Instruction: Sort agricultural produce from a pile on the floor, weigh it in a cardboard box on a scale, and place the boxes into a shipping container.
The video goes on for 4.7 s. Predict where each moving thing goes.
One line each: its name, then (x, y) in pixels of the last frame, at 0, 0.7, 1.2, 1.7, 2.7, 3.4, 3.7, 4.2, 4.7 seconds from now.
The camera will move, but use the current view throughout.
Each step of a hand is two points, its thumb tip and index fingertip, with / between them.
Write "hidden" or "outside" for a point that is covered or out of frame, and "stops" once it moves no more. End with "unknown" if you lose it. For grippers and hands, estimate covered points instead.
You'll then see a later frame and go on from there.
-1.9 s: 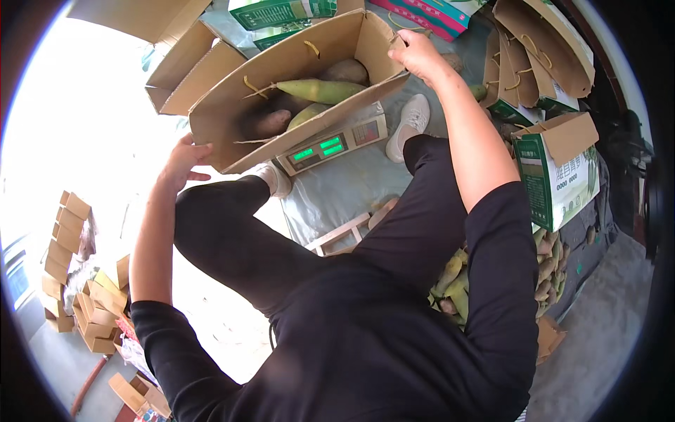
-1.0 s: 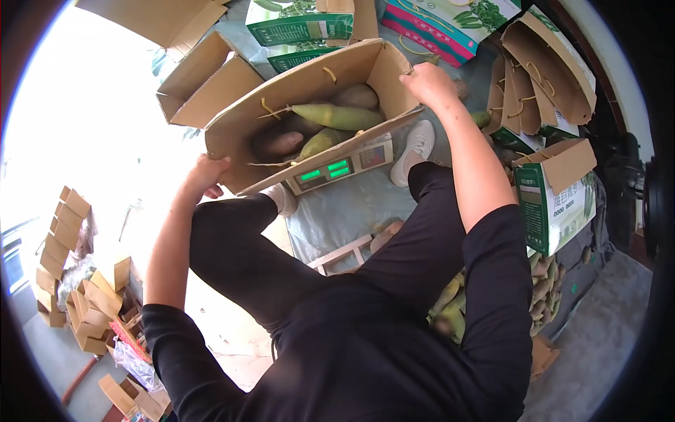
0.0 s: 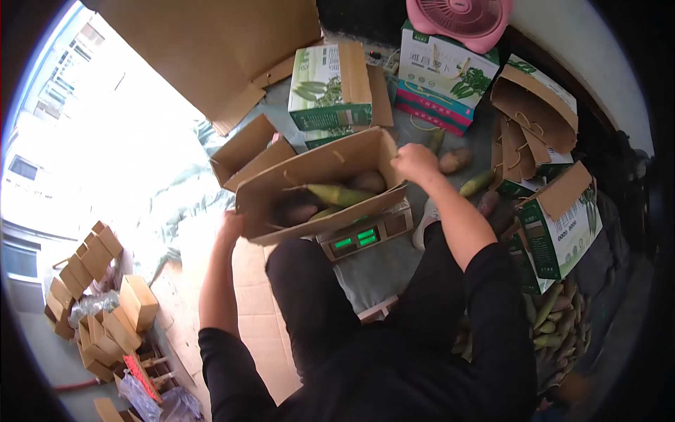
cardboard gift box with yellow handles: (320, 188) (231, 336) (264, 353) (315, 383) stops
green and white cardboard gift box: (559, 224) (559, 224) (559, 224) (559, 224) (559, 224) (566, 219) (575, 225) (583, 239) (505, 158)
left hand: (247, 213)/(246, 221) (212, 356)/(210, 358) (228, 378)/(224, 379) (278, 273)/(269, 264) (298, 307)/(295, 302) (286, 303)/(286, 298) (253, 265)/(255, 260) (293, 213)/(298, 202) (319, 181)/(326, 121)
right hand: (396, 164)/(401, 161) (266, 275)/(265, 271) (261, 286)/(265, 282) (479, 185)/(476, 182) (524, 228)/(525, 226) (534, 207)/(535, 203) (579, 221)/(578, 217) (621, 252)/(626, 242) (576, 196)/(582, 200)

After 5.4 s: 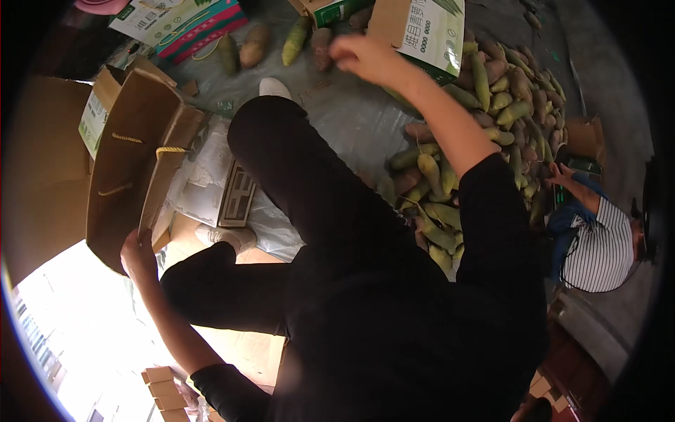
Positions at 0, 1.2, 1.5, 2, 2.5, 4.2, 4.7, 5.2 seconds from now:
green and white cardboard gift box: (148, 169) (159, 176) (157, 179) (161, 190) (167, 180) (158, 185) (165, 183) (171, 180)
long green radish: hidden (419, 137) (318, 68) (136, 190) hidden hidden hidden hidden
left hand: (146, 232)/(142, 229) (179, 224)/(175, 216) (181, 225)/(178, 218) stops
right hand: (341, 65)/(334, 56) (414, 157)/(422, 149) (342, 95)/(339, 70) (153, 154)/(137, 152) (325, 68)/(322, 54) (181, 39)/(172, 50) (193, 77)/(189, 76) (399, 142)/(402, 141)

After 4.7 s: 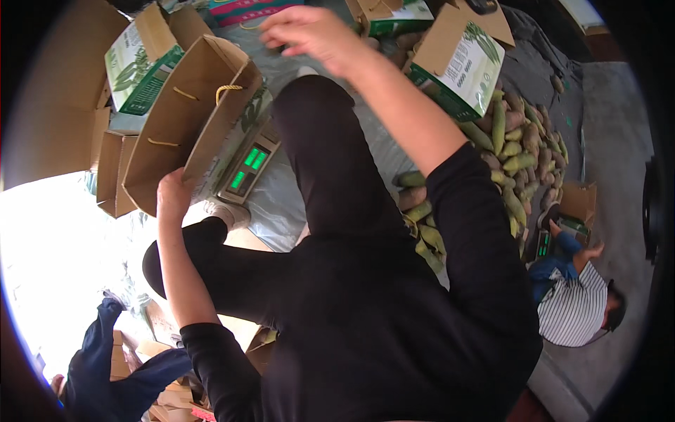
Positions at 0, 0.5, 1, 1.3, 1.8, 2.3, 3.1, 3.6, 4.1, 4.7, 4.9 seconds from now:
green radish with yellowish tip: hidden hidden hidden hidden (394, 107) (226, 37) (215, 80) (211, 103) stops
dark green radish: hidden hidden hidden hidden hidden hidden hidden hidden hidden (348, 38) (196, 38)
right hand: (273, 29)/(264, 28) (413, 163)/(416, 162) (382, 202)/(393, 189) (387, 199)/(390, 193) (408, 112)/(418, 90) (262, 11)/outside (418, 182)/(420, 173) (416, 182)/(414, 177) (416, 187)/(412, 168) (349, 55)/(352, 19) (210, 64)/(185, 21)

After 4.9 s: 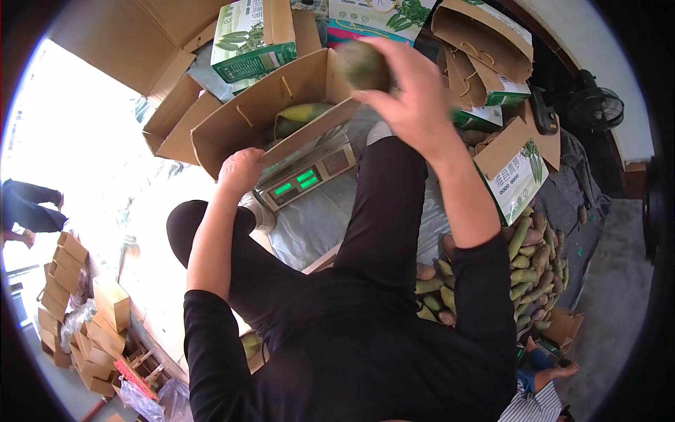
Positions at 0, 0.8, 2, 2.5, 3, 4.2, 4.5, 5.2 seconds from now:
green and white cardboard gift box: (276, 116) (284, 121) (284, 117) (282, 118) (268, 130) (283, 121) stops
stout brown radish: hidden hidden (426, 277) (448, 177) (278, 73) (267, 134) stops
tan brown radish: (461, 248) (461, 248) (461, 248) (461, 248) (461, 248) (461, 248) (450, 243) (442, 238)
right hand: (359, 92)/(366, 47) (441, 187)/(443, 179) (392, 248)/(400, 243) (436, 187)/(457, 169) (300, 96)/(304, 50) (416, 244)/(428, 233) (433, 242)/(443, 231) (433, 246)/(446, 229)

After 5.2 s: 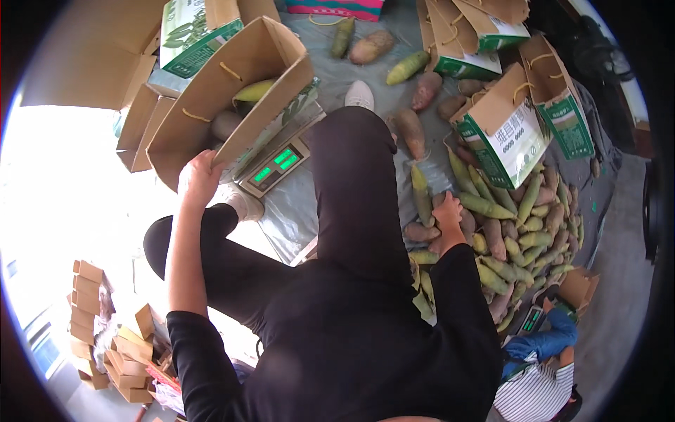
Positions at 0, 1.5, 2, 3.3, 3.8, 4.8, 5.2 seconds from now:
green and white cardboard gift box: (232, 105) (225, 104) (237, 106) (217, 112) (221, 112) (233, 104) (229, 104)
tan brown radish: (443, 204) (270, 102) stops
long green radish with root tail: (421, 194) (421, 194) (421, 194) (409, 164) (318, 49) (208, 130) (208, 130)
left hand: (220, 164)/(218, 156) (223, 164)/(220, 159) (222, 167)/(217, 159) (205, 173)/(166, 138) (206, 173)/(163, 138) (200, 161)/(169, 130) (203, 165)/(168, 135)
right hand: (435, 210)/(448, 191) (330, 48)/(342, 30) (418, 195)/(427, 190) (405, 183)/(412, 170) (356, 53)/(367, 21) (400, 181)/(404, 180) (379, 150)/(389, 150)

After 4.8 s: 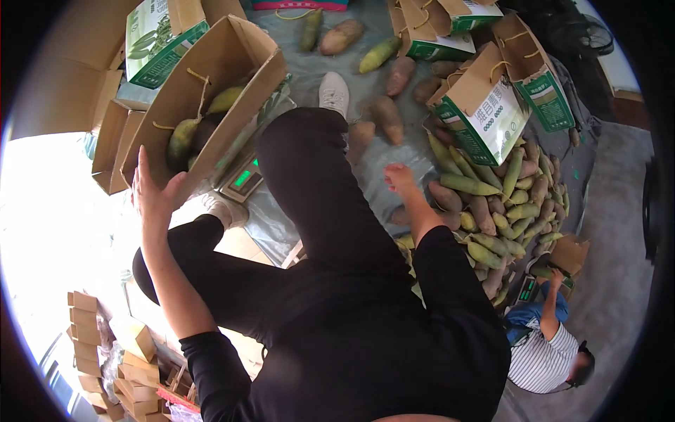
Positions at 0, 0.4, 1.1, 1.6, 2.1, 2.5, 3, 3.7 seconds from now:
green and white cardboard gift box: (206, 111) (202, 112) (194, 113) (192, 121) (192, 125) stops
reddish brown radish: (361, 139) (367, 133) (378, 109) (278, 8) (247, 75) stops
left hand: (178, 175)/(142, 146) (182, 179)/(142, 153) (188, 180)/(162, 154) (186, 186)/(195, 177) (192, 188)/(193, 179) (184, 174)/(178, 163) (183, 169)/(178, 157) (161, 160)/(151, 145)
right hand: (382, 169)/(386, 168) (357, 140)/(367, 139) (365, 128)/(385, 105) (250, 51)/outside (245, 54)/(229, 19) (381, 69)/(381, 56) (403, 154)/(397, 152) (404, 97)/(400, 90)

